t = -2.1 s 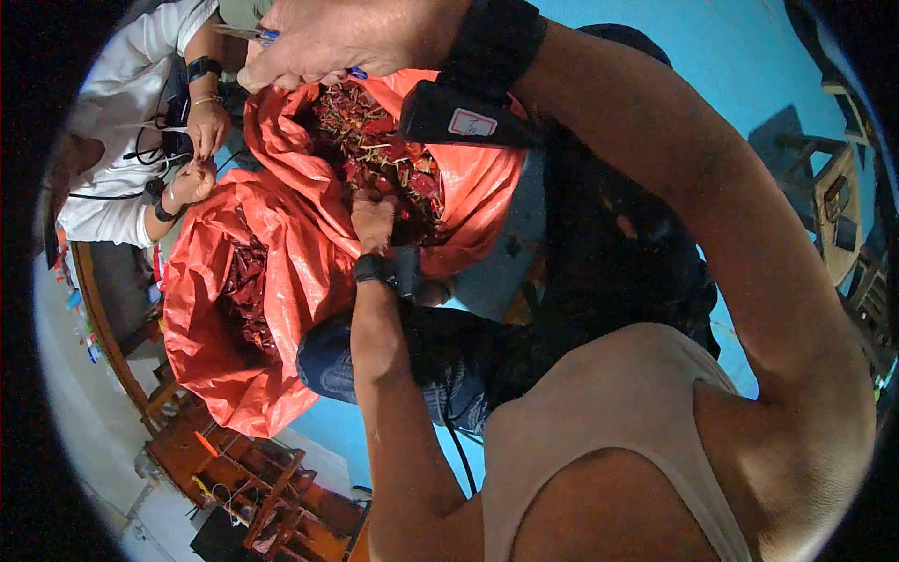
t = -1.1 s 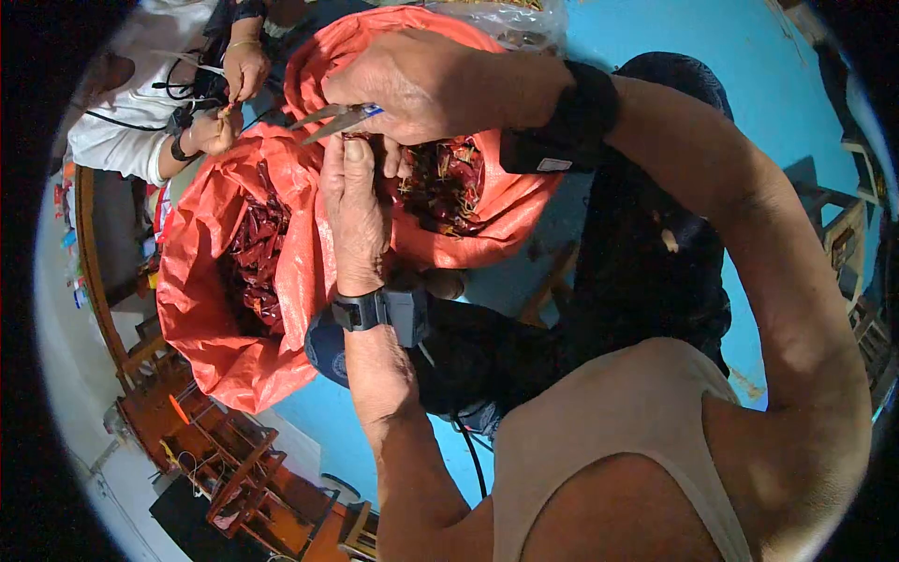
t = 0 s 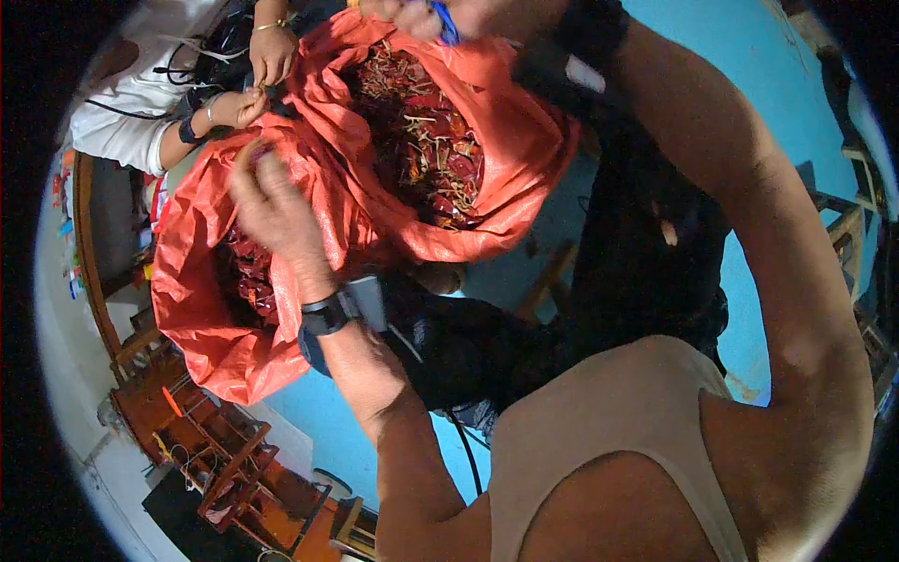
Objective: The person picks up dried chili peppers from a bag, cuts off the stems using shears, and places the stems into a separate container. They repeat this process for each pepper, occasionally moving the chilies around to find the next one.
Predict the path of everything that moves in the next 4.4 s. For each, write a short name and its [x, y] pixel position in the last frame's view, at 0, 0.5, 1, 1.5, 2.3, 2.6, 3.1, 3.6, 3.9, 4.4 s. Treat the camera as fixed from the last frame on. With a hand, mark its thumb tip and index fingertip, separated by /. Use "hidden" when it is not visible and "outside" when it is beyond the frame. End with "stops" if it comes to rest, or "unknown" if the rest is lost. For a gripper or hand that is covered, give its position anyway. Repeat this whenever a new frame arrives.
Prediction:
blue-handled shears: [444, 21] [469, 48] [489, 18] [392, 57] [386, 69] [388, 71] [385, 95] [382, 79] [380, 69] [394, 56]
orange and red dried chili: hidden hidden [403, 136] [351, 115] [373, 102] [405, 135] [399, 176] [391, 165] [388, 160] [298, 171]
left hand: [260, 158]/[256, 148] [418, 146]/[412, 138] [410, 155]/[402, 150] [335, 126]/[353, 105] [325, 126]/[317, 104] [404, 122]/[400, 105] [388, 152]/[419, 140] unknown
right hand: outside outside/[391, 2] outside [382, 83]/[397, 84] [377, 104]/[405, 107] [365, 110]/[402, 113] [378, 149]/[417, 153] unknown

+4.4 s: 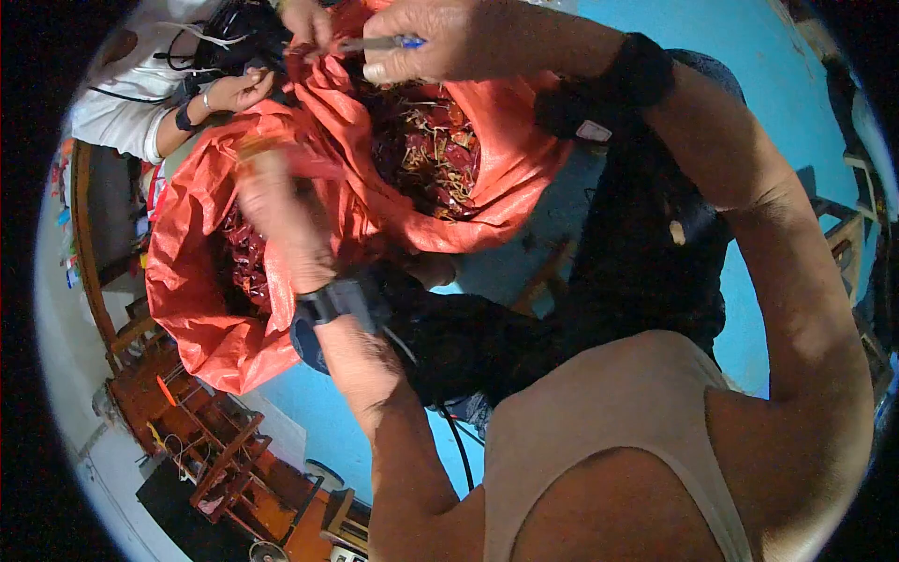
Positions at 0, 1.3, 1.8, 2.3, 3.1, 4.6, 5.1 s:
blue-handled shears: [391, 42] [370, 48] [374, 112] [372, 62] outside [360, 85] [437, 11]
dark red dried chili: hidden [375, 119] [382, 150] [340, 127] hidden hidden hidden
left hand: [268, 162]/[279, 157] [403, 115]/[398, 105] [408, 139]/[402, 120] [352, 114]/[355, 119] [332, 118]/[346, 113] [340, 124]/[333, 113] [254, 165]/[244, 163]
right hand: [380, 67]/[401, 49] [357, 83]/[377, 64] [373, 140]/[399, 116] [334, 106]/[386, 123] outside [342, 122]/[372, 112] outside

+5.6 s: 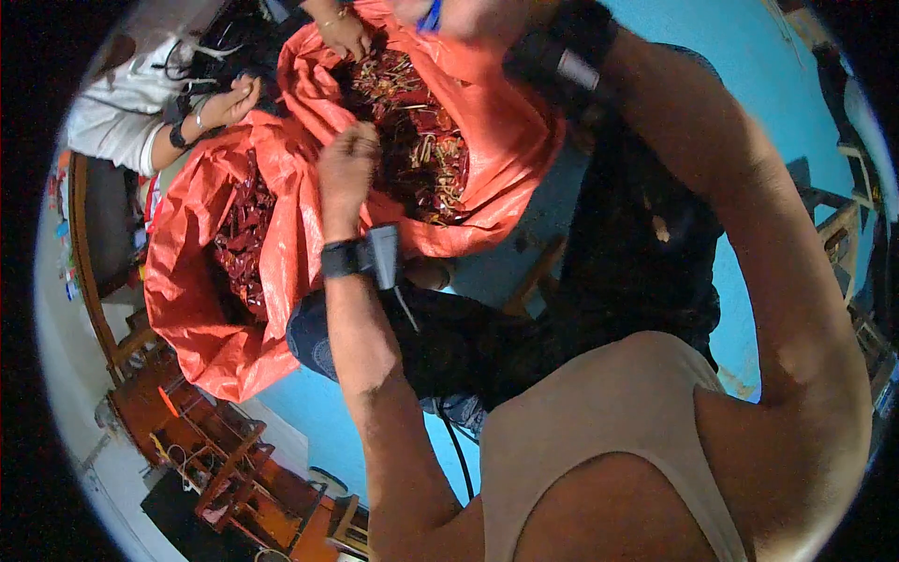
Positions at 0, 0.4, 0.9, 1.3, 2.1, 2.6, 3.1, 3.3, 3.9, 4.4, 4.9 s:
blue-handled shears: [430, 17] [453, 11] [389, 1] [365, 53] [360, 73] [421, 50] [349, 47] [347, 69] [352, 48] [350, 68] [349, 89]
dark red dried chili: hidden hidden [353, 125] [360, 132] [359, 130] [266, 161] hidden hidden hidden hidden hidden
long red dried chili: hidden hidden hidden hidden hidden [367, 101] [374, 117] [362, 126] [353, 120] [386, 146] [353, 150]
left hand: [385, 140]/[375, 130] [404, 164]/[391, 154] [366, 138]/[359, 128] [370, 143]/[360, 131] [380, 115]/[384, 126] [287, 138]/[269, 137] [360, 133]/[348, 127] [386, 117]/[366, 119] [359, 115]/[377, 125] [386, 143]/[400, 153] [349, 142]/[381, 151]
right hand: outside outside [356, 39]/[394, 52] [352, 107]/[355, 72] [349, 110]/[367, 100] [350, 6]/[351, 24] [325, 81]/[343, 79] [329, 101]/[350, 91] [325, 95]/[348, 98] [326, 14]/[332, 8] [333, 131]/[375, 133]

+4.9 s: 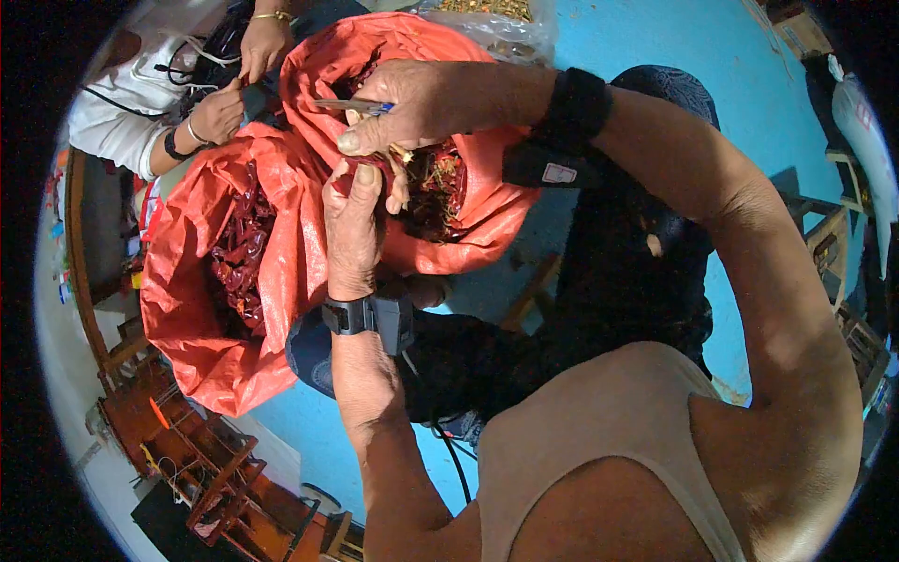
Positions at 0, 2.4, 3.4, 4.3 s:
blue-handled shears: [362, 105] outside [359, 110] [375, 129]
small red dried chili: hidden [376, 128] [319, 143] [335, 155]
left hand: [362, 159]/[391, 168] [384, 138]/[384, 121] [324, 141]/[331, 135] [344, 157]/[346, 140]
right hand: [346, 147]/[385, 151] outside [379, 142]/[367, 132] [384, 153]/[408, 124]

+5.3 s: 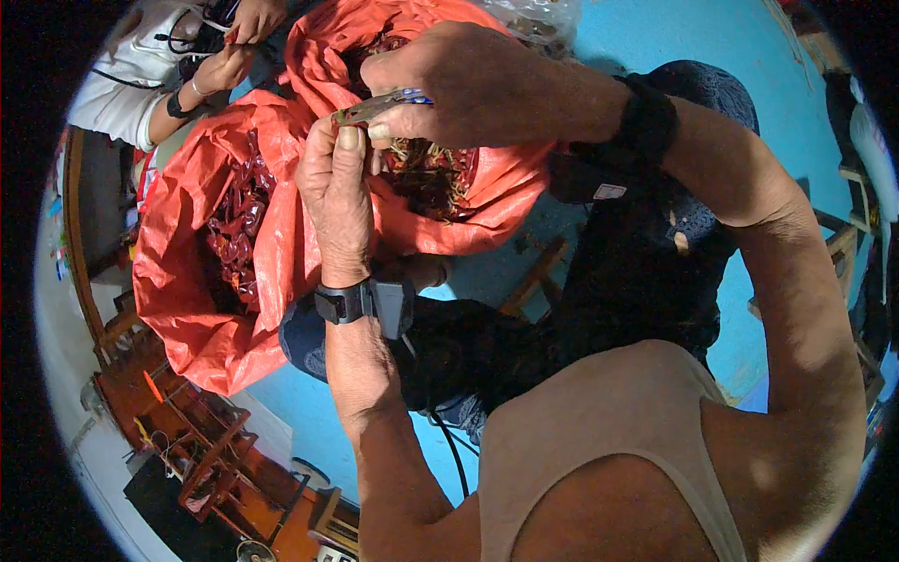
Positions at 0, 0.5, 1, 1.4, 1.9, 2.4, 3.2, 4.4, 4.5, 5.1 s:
blue-handled shears: [384, 103] [372, 107] [379, 110] [389, 112] [390, 112] [377, 106] [347, 102] [402, 127] [405, 125] [397, 118]
small red dried chili: [346, 122] [328, 125] [336, 129] [344, 133] [349, 133] [337, 123] [337, 109] [401, 199] [404, 197] [372, 160]
left hand: [350, 125]/[367, 115] [333, 130]/[346, 119] [340, 134]/[350, 118] [345, 141]/[354, 122] [351, 137]/[371, 123] [344, 126]/[365, 122] [337, 114]/[336, 121] [388, 172]/[415, 196] [383, 175]/[419, 192] [352, 151]/[387, 157]
right hand: [384, 134]/[420, 101] [375, 144]/[388, 120] [384, 140]/[391, 127] [393, 146]/[395, 132] [398, 144]/[405, 136] [390, 136]/[386, 124] [364, 116]/[390, 134] [408, 192]/[442, 165] [397, 183]/[435, 173] [388, 154]/[375, 138]

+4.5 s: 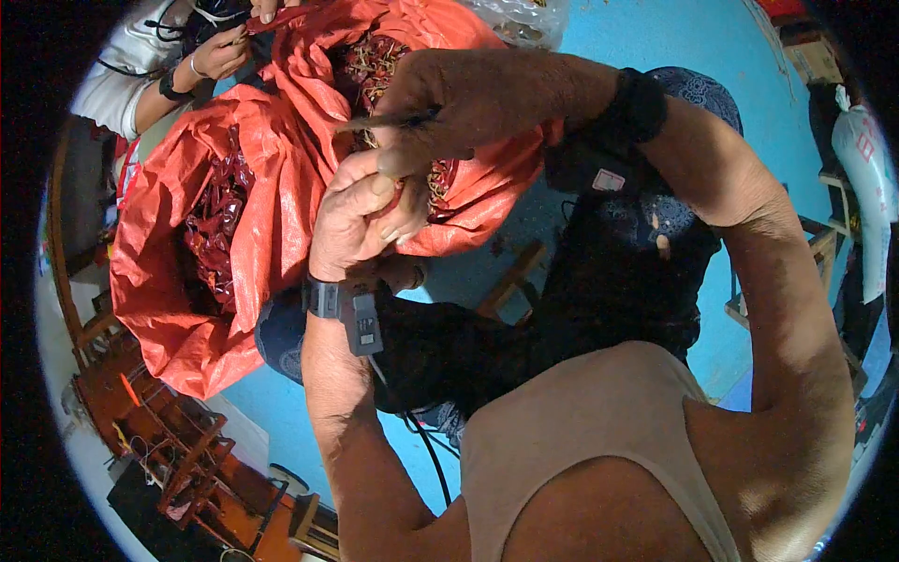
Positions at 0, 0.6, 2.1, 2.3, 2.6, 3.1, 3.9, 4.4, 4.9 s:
blue-handled shears: [393, 119] [386, 111] [491, 34] [528, 17] [522, 22] outside [368, 75] [385, 30] [373, 16]
small red dried chili: [389, 192] [358, 154] hidden hidden hidden hidden hidden hidden hidden
broad glossy red dried chili: hidden hidden hidden hidden hidden [390, 118] [325, 110] [337, 105] [314, 108]
left hand: [369, 169]/[405, 188] [338, 144]/[373, 152] [387, 178]/[387, 174] [412, 171]/[405, 168] [462, 158]/[444, 151] [380, 102]/[391, 89] [279, 102]/[288, 86] [355, 95]/[353, 86] [292, 84]/[330, 99]
right hand: [383, 177]/[421, 169] [375, 148]/[363, 131] outside outside outside outside/[400, 0] [365, 112]/[362, 101] [344, 83]/[375, 106] [338, 62]/[366, 91]

